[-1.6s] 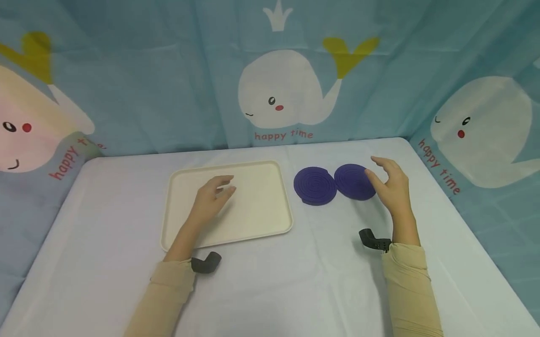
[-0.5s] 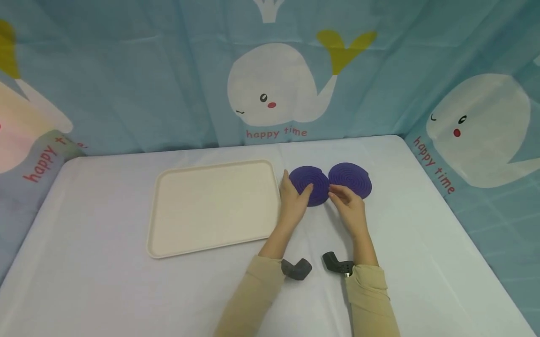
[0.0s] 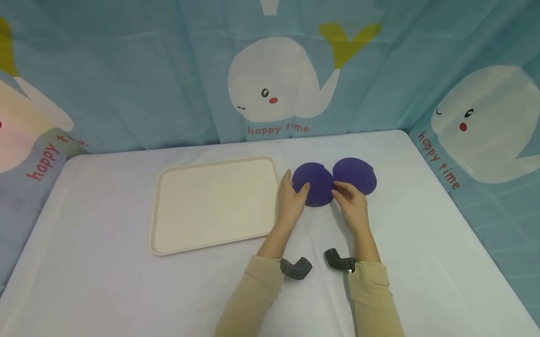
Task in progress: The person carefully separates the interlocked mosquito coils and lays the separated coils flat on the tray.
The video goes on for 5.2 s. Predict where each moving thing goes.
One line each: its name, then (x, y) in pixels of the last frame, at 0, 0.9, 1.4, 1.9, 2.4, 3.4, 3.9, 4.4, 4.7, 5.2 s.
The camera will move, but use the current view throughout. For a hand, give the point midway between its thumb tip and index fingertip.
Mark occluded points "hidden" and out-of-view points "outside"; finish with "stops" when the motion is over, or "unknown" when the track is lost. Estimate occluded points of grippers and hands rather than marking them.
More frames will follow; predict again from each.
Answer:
purple double mosquito coil: (312, 183) (316, 186) (319, 179) (309, 179) (277, 186) (247, 194) (248, 194) stops
left hand: (293, 177) (302, 185) (303, 182) (297, 182) (266, 189) (234, 199) (235, 198) stops
right hand: (329, 188) (330, 189) (333, 182) (322, 181) (286, 187) (249, 196) (250, 196) (253, 194) stops

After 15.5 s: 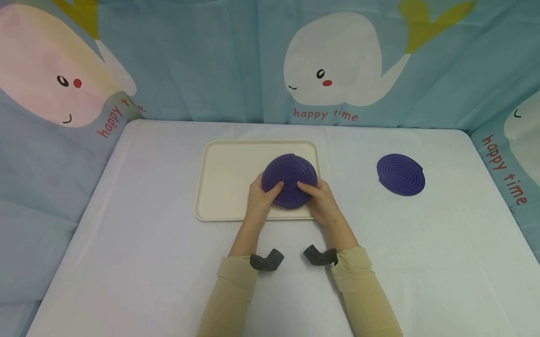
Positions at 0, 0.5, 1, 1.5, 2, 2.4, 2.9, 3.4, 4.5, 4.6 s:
purple double mosquito coil: (289, 181) (293, 184) (292, 182) (284, 177) (284, 177) (288, 177) (287, 177) (289, 179) (300, 175) (300, 175)
right hand: (292, 179) (295, 179) (293, 179) (290, 180) (290, 178) (294, 177) (294, 176) (295, 178) (309, 173) (310, 173)

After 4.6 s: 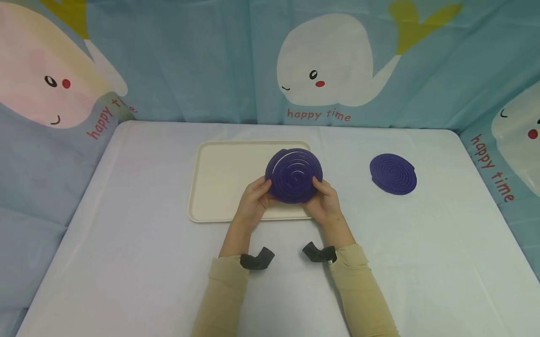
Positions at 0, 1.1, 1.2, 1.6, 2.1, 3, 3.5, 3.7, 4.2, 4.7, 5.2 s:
purple double mosquito coil: (294, 175) (282, 174) (282, 176) (285, 181) (285, 182) stops
right hand: (303, 173) (287, 180) (286, 179) (285, 180) (284, 182) (284, 182) (284, 182) (285, 182) (282, 186) (281, 189) (283, 182)

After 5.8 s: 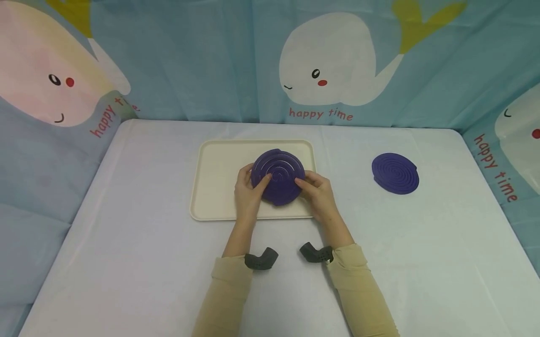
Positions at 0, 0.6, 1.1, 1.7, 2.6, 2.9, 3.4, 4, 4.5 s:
purple double mosquito coil: (278, 177) (279, 175) (281, 170) (282, 170) (284, 169) (285, 169) (286, 169) (287, 169) (290, 166)
right hand: (290, 179) (292, 176) (294, 174) (298, 172) (301, 170) (302, 170) (304, 168) stops

